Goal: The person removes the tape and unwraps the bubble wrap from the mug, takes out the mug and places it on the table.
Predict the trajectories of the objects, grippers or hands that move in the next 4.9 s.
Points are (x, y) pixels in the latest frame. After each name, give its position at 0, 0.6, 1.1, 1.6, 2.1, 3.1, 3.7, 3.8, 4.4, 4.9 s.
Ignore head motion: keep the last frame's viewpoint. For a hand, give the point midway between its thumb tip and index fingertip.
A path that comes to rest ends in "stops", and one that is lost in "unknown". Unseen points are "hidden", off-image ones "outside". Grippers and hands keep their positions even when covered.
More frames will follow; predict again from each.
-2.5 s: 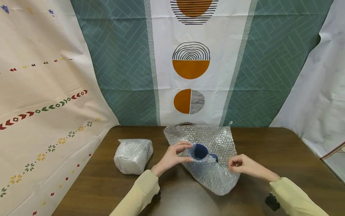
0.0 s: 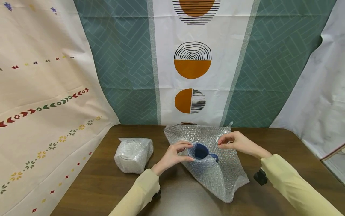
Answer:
left hand: (191, 153) (191, 154) (191, 153) (191, 153) (191, 153) (195, 146) (195, 146) (195, 146) (189, 145) (181, 147)
right hand: (217, 146) (208, 137) (203, 142) (204, 146) (204, 149) stops

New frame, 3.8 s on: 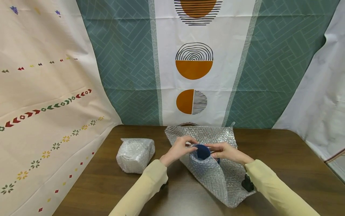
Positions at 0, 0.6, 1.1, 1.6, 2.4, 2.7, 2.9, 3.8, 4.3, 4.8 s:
clear bubble wrap sheet: (210, 163) (209, 164) (208, 165) (206, 165) (204, 166) (203, 166) stops
left hand: (196, 146) (190, 146) (182, 148) (176, 153) (173, 156) (173, 165) (172, 168) (168, 177) stops
right hand: (207, 150) (207, 150) (207, 150) (207, 151) (207, 150) (207, 150) (207, 150) (207, 151) (209, 152) (211, 158)

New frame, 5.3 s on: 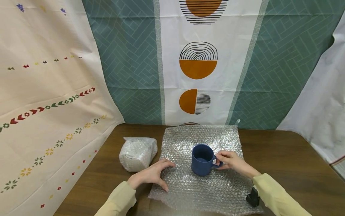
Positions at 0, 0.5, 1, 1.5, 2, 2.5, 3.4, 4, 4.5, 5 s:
blue mug: (203, 160) (206, 158) (220, 150) (238, 148) (252, 148) (261, 151) (263, 154) stops
right hand: (215, 159) (220, 158) (235, 151) (253, 149) (269, 149) (277, 151) stops

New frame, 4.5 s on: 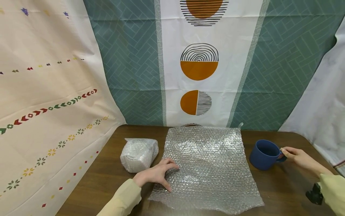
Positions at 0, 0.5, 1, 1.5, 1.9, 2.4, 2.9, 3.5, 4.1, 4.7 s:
left hand: (174, 180) (174, 174) (174, 166) (167, 154) (157, 149) (146, 145) (137, 145) (129, 145) (126, 147) (127, 150)

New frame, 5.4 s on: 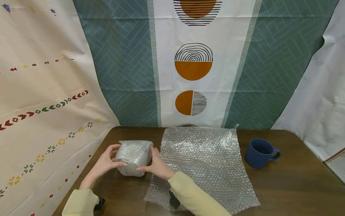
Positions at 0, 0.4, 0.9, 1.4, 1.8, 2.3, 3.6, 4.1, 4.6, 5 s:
white bubble-wrapped bundle: (134, 158) (134, 158) (134, 155) (137, 151) (143, 148) (153, 146) (176, 146) (184, 147) (191, 152) (192, 155)
left hand: (122, 155) (122, 154) (123, 152) (126, 147) (132, 144) (143, 142) (167, 140) (176, 143) (182, 148) (184, 151)
right hand: (143, 156) (142, 155) (141, 152) (144, 149) (148, 147) (159, 144) (182, 145) (189, 148) (196, 153) (198, 155)

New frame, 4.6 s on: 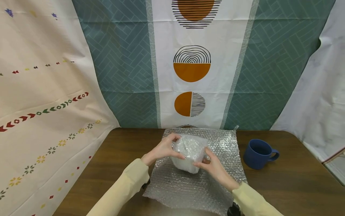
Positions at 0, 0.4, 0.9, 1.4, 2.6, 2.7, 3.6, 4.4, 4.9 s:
white bubble-wrapped bundle: (189, 153) (191, 156) (190, 157) (190, 157) (191, 156) (190, 157) (193, 152) (197, 154) (197, 155)
right hand: (195, 154) (197, 157) (197, 157) (203, 157) (205, 144) (205, 144) (208, 141) (211, 148) (212, 149)

